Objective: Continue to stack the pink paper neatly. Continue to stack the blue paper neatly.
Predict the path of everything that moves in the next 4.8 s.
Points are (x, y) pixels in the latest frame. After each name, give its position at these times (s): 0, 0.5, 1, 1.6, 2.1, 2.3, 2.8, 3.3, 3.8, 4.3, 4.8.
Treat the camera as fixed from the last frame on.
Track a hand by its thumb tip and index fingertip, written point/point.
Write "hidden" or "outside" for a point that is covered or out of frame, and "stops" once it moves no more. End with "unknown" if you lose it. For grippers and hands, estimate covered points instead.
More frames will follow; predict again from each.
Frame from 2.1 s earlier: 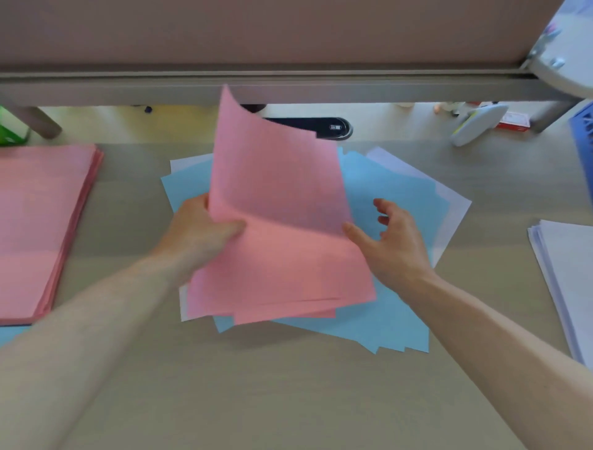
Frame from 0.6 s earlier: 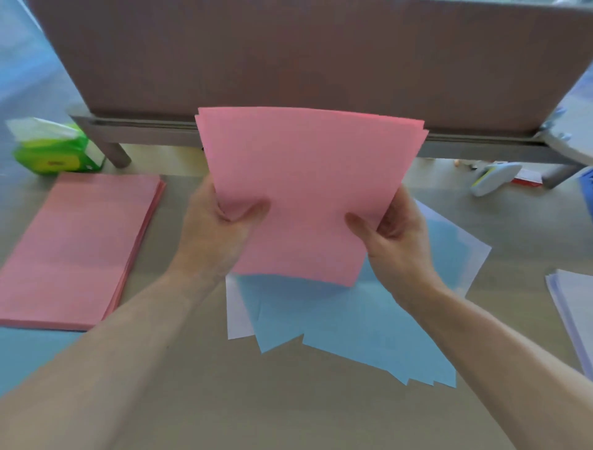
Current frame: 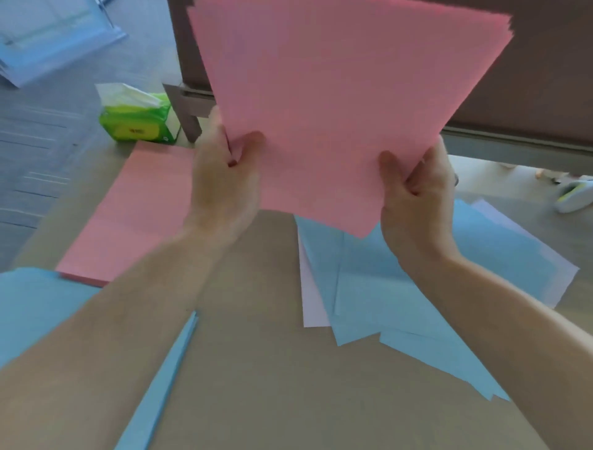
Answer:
thin bunch of pink sheets: (334, 111) (185, 112) (138, 205) (146, 207) (135, 211) (137, 209) (140, 207) hidden hidden hidden hidden
bunch of blue sheets: (408, 292) (408, 292) (408, 292) (408, 292) (408, 292) (408, 292) (408, 292) (408, 292) (411, 272) (383, 272) (385, 271)
left hand: (253, 149)/(259, 120) (147, 160)/(152, 150) (86, 198)/(76, 195) (86, 213)/(93, 215) (89, 202)/(102, 204) (98, 206)/(99, 194) (183, 198)/(178, 176) (368, 256)/(347, 229) (392, 251)/(377, 250) (351, 275)/(332, 271) (335, 266)/(339, 267)
right hand: (390, 162)/(396, 140) (254, 150)/(261, 142) (205, 205)/(202, 204) (213, 208)/(216, 205) (195, 207)/(197, 206) (191, 211)/(207, 208) (240, 206)/(276, 194) (430, 269)/(452, 243) (448, 293)/(468, 271) (419, 277)/(447, 252) (419, 281)/(445, 247)

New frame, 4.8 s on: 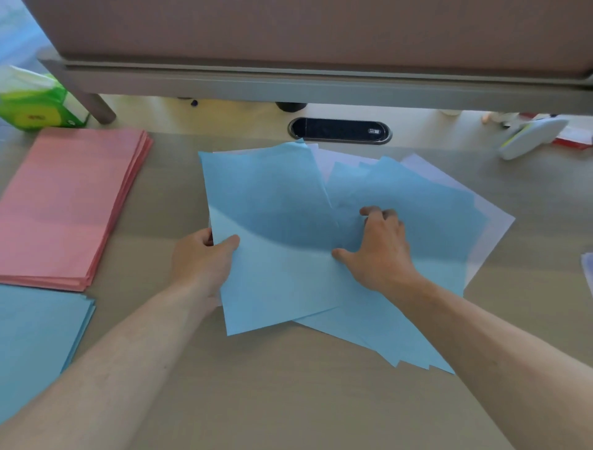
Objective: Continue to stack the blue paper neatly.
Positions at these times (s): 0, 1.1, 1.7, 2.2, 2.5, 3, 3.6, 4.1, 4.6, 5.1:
bunch of blue sheets: (310, 241) (391, 272) (380, 269) (386, 266) (396, 280) (388, 229) (367, 90) (356, 160) (348, 181) (354, 171)
left hand: (235, 240)/(239, 242) (356, 270)/(360, 245) (355, 254)/(340, 233) (357, 237)/(358, 217) (361, 252)/(388, 214) (352, 223)/(373, 214) (289, 137)/(268, 88) (284, 166)/(279, 122) (277, 193)/(273, 160) (274, 185)/(287, 165)
right hand: (334, 249)/(365, 209) (416, 250)/(456, 231) (426, 237)/(465, 229) (430, 235)/(449, 244) (426, 236)/(446, 240) (433, 219)/(473, 216) (424, 163)/(459, 116) (412, 182)/(446, 141) (418, 186)/(452, 149) (415, 193)/(426, 167)

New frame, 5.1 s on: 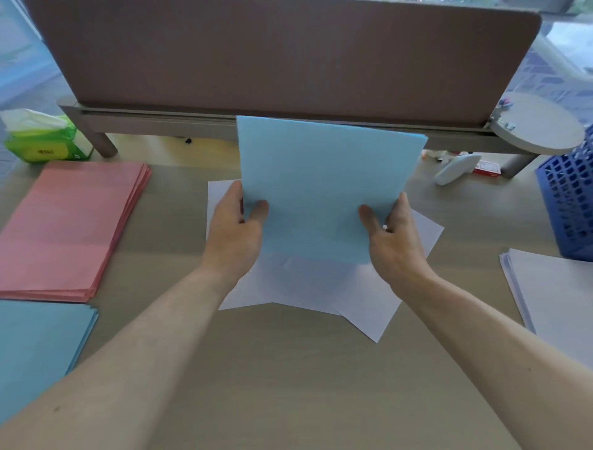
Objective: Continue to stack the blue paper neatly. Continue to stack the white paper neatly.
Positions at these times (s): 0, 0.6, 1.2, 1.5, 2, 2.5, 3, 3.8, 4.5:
bunch of blue sheets: (320, 190) (283, 189) (5, 193) outside outside outside outside hidden hidden
thin bunch of white sheets: (315, 283) (315, 283) (315, 283) (315, 283) (315, 283) (315, 283) (315, 283) (327, 236) (332, 242)
left hand: (262, 201)/(271, 186) (233, 204)/(238, 182) outside outside outside outside (10, 322)/outside (328, 252)/(309, 233) (333, 246)/(311, 238)
right hand: (364, 205)/(370, 187) (340, 192)/(345, 169) (161, 187)/(148, 182) (14, 252)/outside outside (24, 315)/(22, 304) (88, 267)/(92, 245) (357, 271)/(368, 242) (355, 272)/(370, 241)

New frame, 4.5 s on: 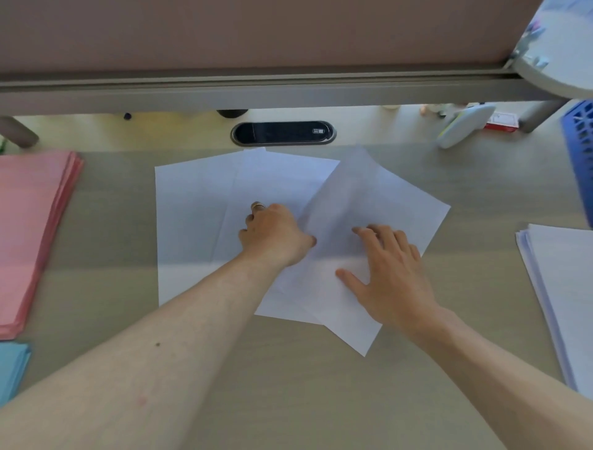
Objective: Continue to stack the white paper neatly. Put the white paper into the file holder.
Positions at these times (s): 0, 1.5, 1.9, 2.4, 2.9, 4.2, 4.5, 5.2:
thin bunch of white sheets: (310, 237) (239, 245) (255, 249) (318, 141) (456, 221) hidden hidden hidden
thick white paper stack: (565, 297) (565, 297) (565, 297) (565, 297) (565, 297) outside outside outside
left hand: (313, 240)/(286, 231) (187, 252)/(162, 262) (183, 256)/(180, 253) (216, 195)/(221, 159) (440, 244)/(458, 230) outside/(587, 308) outside outside/(530, 272)
right hand: (341, 272)/(358, 230) (242, 224)/(272, 228) (269, 239)/(266, 237) (356, 198)/(354, 172) outside outside outside outside

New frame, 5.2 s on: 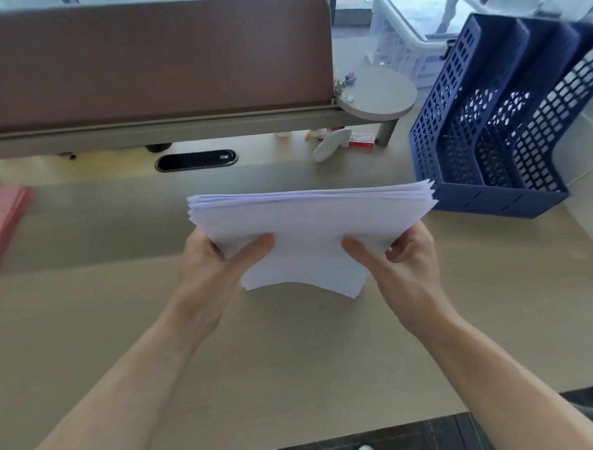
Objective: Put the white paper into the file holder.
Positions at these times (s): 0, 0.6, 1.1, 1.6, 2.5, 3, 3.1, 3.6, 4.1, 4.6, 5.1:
thick white paper stack: (308, 237) (307, 217) (311, 215) (311, 216) (321, 163) (311, 190) (314, 195) (372, 157) (479, 133) (518, 98) (482, 101)
left hand: (276, 244)/(259, 213) (268, 210)/(251, 177) (267, 225)/(258, 202) (269, 235)/(259, 206) (266, 225)/(258, 198) (271, 222)/(262, 199) (270, 223)/(262, 199) (321, 152)/(333, 135) (467, 99)/(482, 83) (480, 145)/(438, 124) (448, 170)/(446, 178)
right hand: (347, 241)/(361, 212) (353, 212)/(378, 189) (352, 218)/(376, 193) (339, 231)/(359, 209) (351, 220)/(366, 195) (351, 228)/(358, 207) (357, 227)/(367, 208) (462, 165)/(449, 133) outside outside (545, 85)/(536, 87)

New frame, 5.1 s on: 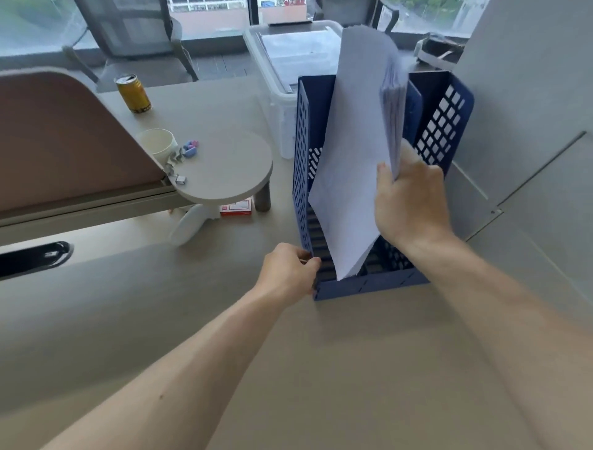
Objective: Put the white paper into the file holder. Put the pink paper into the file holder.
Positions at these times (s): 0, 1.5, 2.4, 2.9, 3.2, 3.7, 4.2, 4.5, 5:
thick white paper stack: (357, 158) (349, 194) (354, 187) (360, 195) (360, 195) hidden hidden hidden hidden
left hand: (315, 258)/(317, 265) (321, 257)/(313, 255) (322, 266)/(313, 263) (136, 319)/(117, 262) outside outside outside outside outside
right hand: (388, 165)/(381, 165) (348, 228)/(355, 215) (362, 224)/(371, 255) (204, 317)/(250, 256) (7, 389)/(83, 319) outside outside outside outside

